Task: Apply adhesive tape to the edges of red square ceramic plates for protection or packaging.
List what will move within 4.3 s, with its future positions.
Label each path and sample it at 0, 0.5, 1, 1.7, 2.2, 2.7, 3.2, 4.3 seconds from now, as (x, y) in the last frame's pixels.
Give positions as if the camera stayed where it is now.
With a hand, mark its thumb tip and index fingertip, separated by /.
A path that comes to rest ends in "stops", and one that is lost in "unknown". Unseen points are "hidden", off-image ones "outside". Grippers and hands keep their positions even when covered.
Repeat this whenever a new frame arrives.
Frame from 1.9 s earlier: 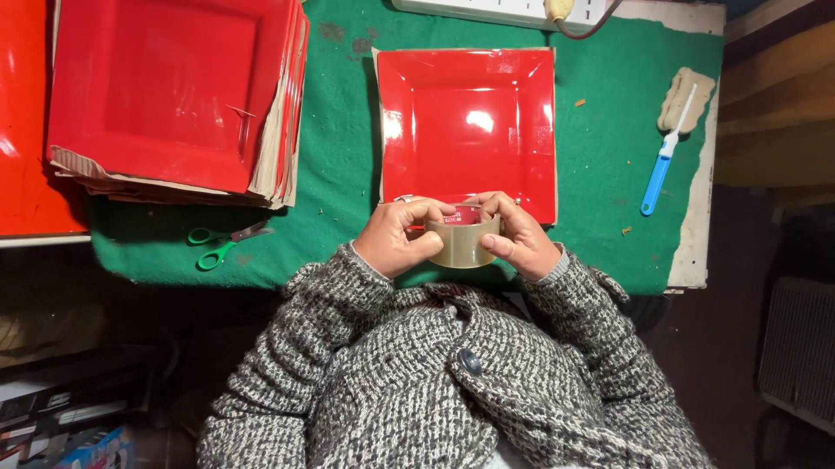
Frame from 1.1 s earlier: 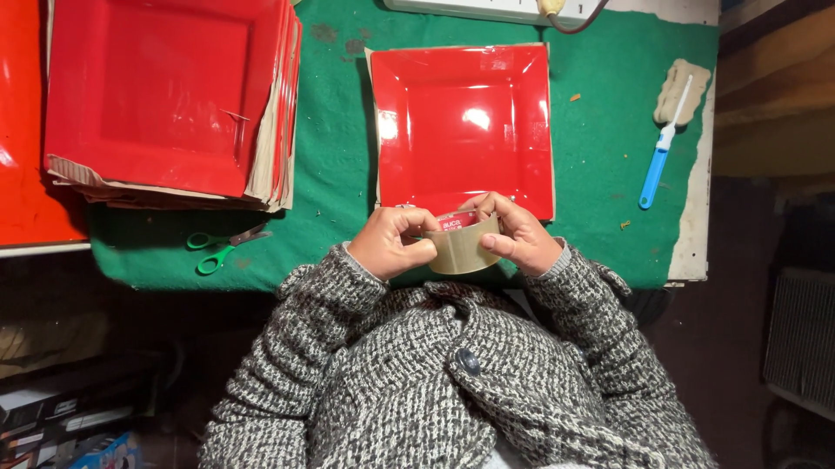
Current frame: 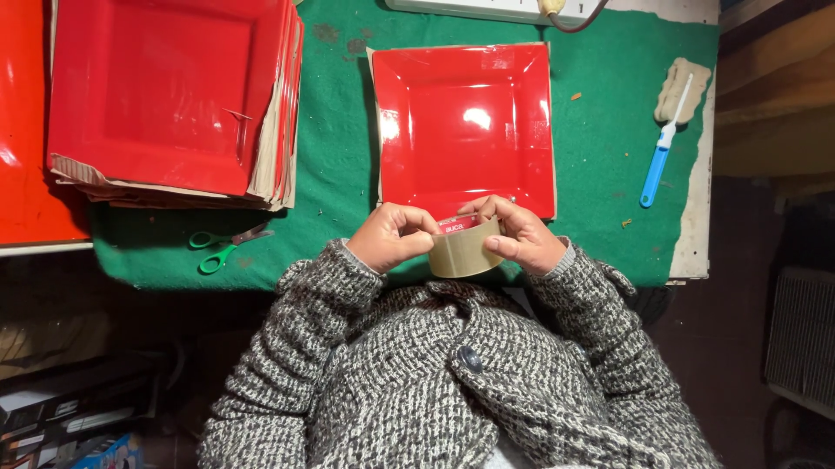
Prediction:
roll of clear packing tape: (465, 245) (464, 246) (466, 246) (465, 247) (466, 244) (466, 239) (445, 185) (439, 204)
left hand: (432, 240)/(439, 242) (432, 237)/(439, 240) (429, 238)/(437, 240) (427, 237)/(435, 240) (432, 243)/(438, 238) (434, 239)/(442, 237) (436, 217)/(439, 204) (448, 241)/(430, 170)
right hand: (487, 242)/(482, 227) (488, 240)/(482, 227) (490, 238)/(481, 225) (491, 238)/(483, 227) (492, 236)/(481, 223) (493, 228)/(482, 217) (502, 196)/(487, 183) (465, 226)/(485, 232)

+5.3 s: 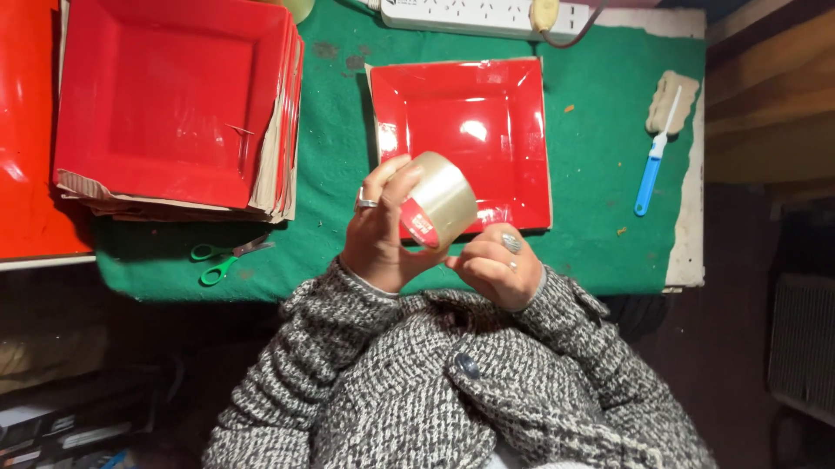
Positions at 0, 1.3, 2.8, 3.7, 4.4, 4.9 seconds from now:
roll of clear packing tape: (436, 201) (440, 207) (440, 206) (444, 219) (420, 216) (420, 221)
left hand: (456, 243)/(417, 170) (448, 244)/(436, 186) (447, 246)/(430, 185) (454, 263)/(431, 183) (445, 243)/(423, 201) (450, 242)/(433, 205)
right hand: (454, 265)/(471, 265) (470, 255)/(475, 261) (476, 238)/(464, 239) (472, 241)/(474, 185) (463, 240)/(462, 224) (466, 242)/(466, 226)

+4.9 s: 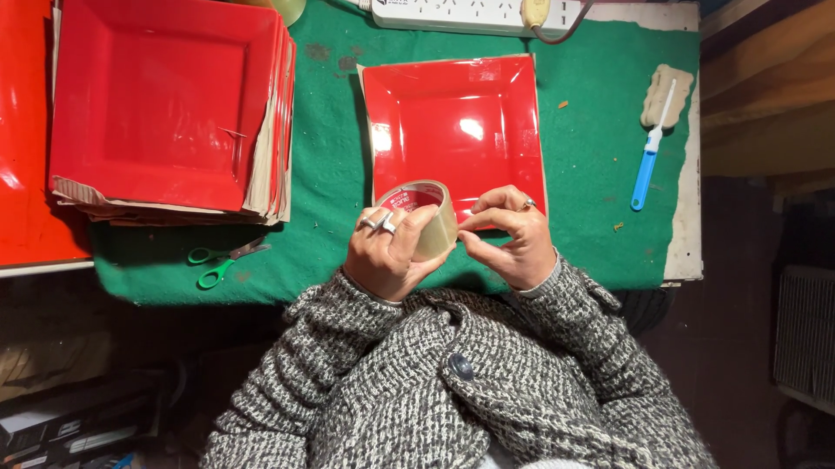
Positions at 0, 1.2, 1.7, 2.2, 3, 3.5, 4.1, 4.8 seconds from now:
roll of clear packing tape: (417, 220) (422, 225) (425, 231) (428, 239) (431, 238) (406, 238) (422, 254) (428, 266)
left hand: (448, 241)/(430, 204) (446, 248)/(421, 200) (449, 255)/(432, 209) (451, 262)/(436, 216) (442, 269)/(418, 217) (415, 271)/(381, 230) (422, 303)/(400, 263) (438, 268)/(441, 214)
right hand: (464, 240)/(465, 225) (480, 228)/(477, 217) (463, 245)/(468, 228) (466, 243)/(471, 241) (495, 216)/(501, 231) (528, 190)/(529, 205) (480, 212)/(487, 221) (475, 251)/(470, 235)

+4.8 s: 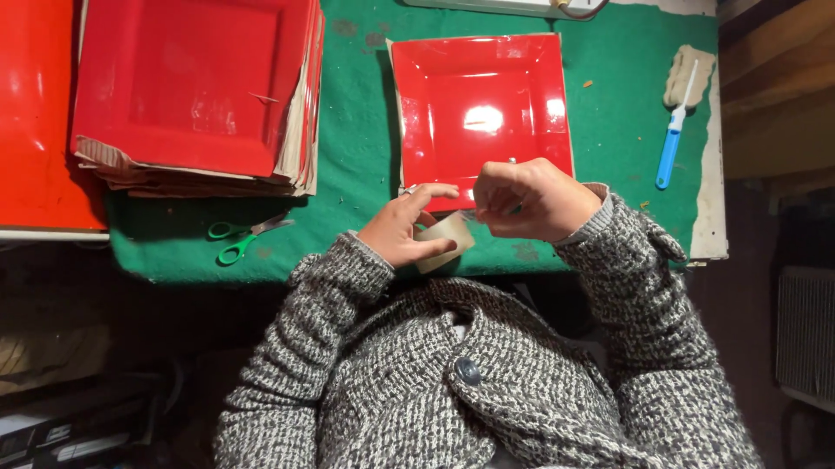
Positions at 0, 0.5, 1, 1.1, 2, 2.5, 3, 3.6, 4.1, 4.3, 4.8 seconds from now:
roll of clear packing tape: (442, 242) (443, 241) (433, 234) (434, 235) (447, 240) (452, 223) (452, 237) (446, 243) (442, 248) stops
green-handled scissors: (248, 234) (248, 234) (262, 230) (269, 231) (433, 211) (445, 217) (481, 297) (496, 340) (489, 231) (485, 221) (475, 219)
left hand: (451, 246)/(454, 194) (429, 242)/(417, 192) (275, 236)/(258, 226) (278, 237)/(265, 234) (447, 239)/(470, 199) (435, 205)/(455, 176) (451, 227)/(458, 186) (439, 231)/(453, 196) (436, 240)/(452, 199) stops
right hand: (489, 225)/(485, 209) (493, 209)/(491, 190) (495, 198)/(487, 179) (495, 195)/(489, 177) (515, 205)/(522, 189) (435, 263)/(436, 238) (481, 294)/(477, 297) (500, 341)/(469, 341) (511, 260)/(489, 239) (507, 249)/(490, 206) (507, 233)/(479, 213)

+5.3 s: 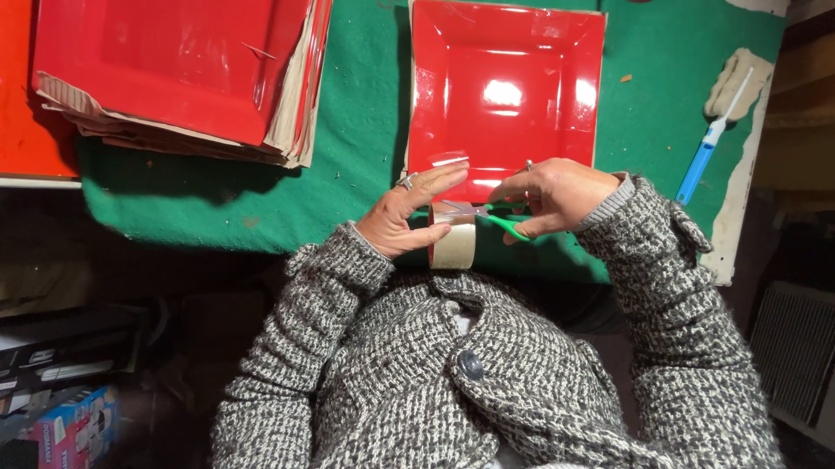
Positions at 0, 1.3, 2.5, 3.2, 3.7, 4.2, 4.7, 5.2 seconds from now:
roll of clear packing tape: (451, 236) (460, 235) (466, 238) (466, 243) (461, 238) (405, 134) (358, 94) (358, 94)
green-handled scissors: (489, 216) (627, 203) stops
cut strip of clear tape: hidden (444, 158) (451, 161) (451, 167) (443, 159) (415, 170) (385, 180) (447, 226)
left hand: (447, 230)/(467, 177) (453, 228)/(463, 168) (474, 232)/(469, 168) (474, 237)/(469, 170) (467, 232)/(460, 165) (368, 196)/(322, 138) (363, 224)/(379, 191) (398, 243)/(427, 232)
right hand: (518, 235)/(490, 196) (625, 227)/(634, 224) (487, 238)/(496, 234) (497, 236)/(497, 234) (493, 231)/(493, 227) (421, 178)/(420, 163) (411, 174)/(384, 133) (447, 221)/(450, 211)

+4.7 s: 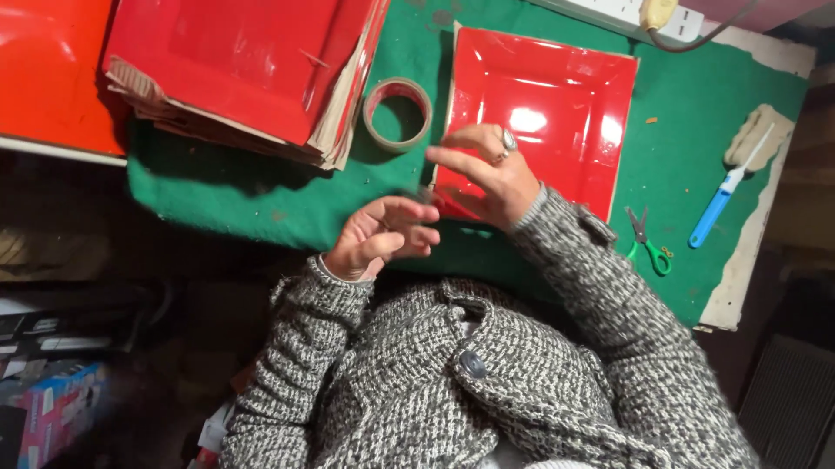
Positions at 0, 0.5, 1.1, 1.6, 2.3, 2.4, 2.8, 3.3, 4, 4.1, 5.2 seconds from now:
red square plate with paper backing: (536, 128) (536, 128) (536, 128) (554, 131) (578, 116) (587, 111) (591, 104) (591, 103) (579, 129) (574, 132) (546, 142)
cut strip of clear tape: (423, 197) (479, 248) (523, 189) (513, 179) (595, 234) (573, 230) (543, 150) (545, 149) (527, 199) (520, 211) hidden
left hand: (397, 236)/(415, 206) (430, 258)/(459, 251) (445, 213)/(464, 201) (480, 207)/(495, 193) (506, 157)/(521, 148) (514, 149)/(527, 138) (520, 143)/(533, 124) (551, 183)/(534, 129) (513, 181)/(504, 183) (510, 194)/(499, 193) (486, 244)/(482, 236)
right hand: (449, 194)/(432, 153) (481, 243)/(485, 234) (527, 240)/(544, 192) (526, 206)/(532, 183) (616, 225)/(633, 217) (591, 240)/(605, 232) (550, 156)/(565, 151) (556, 151)/(567, 142) (538, 199)/(552, 160) (532, 209)/(543, 180) (483, 229)/(509, 211)

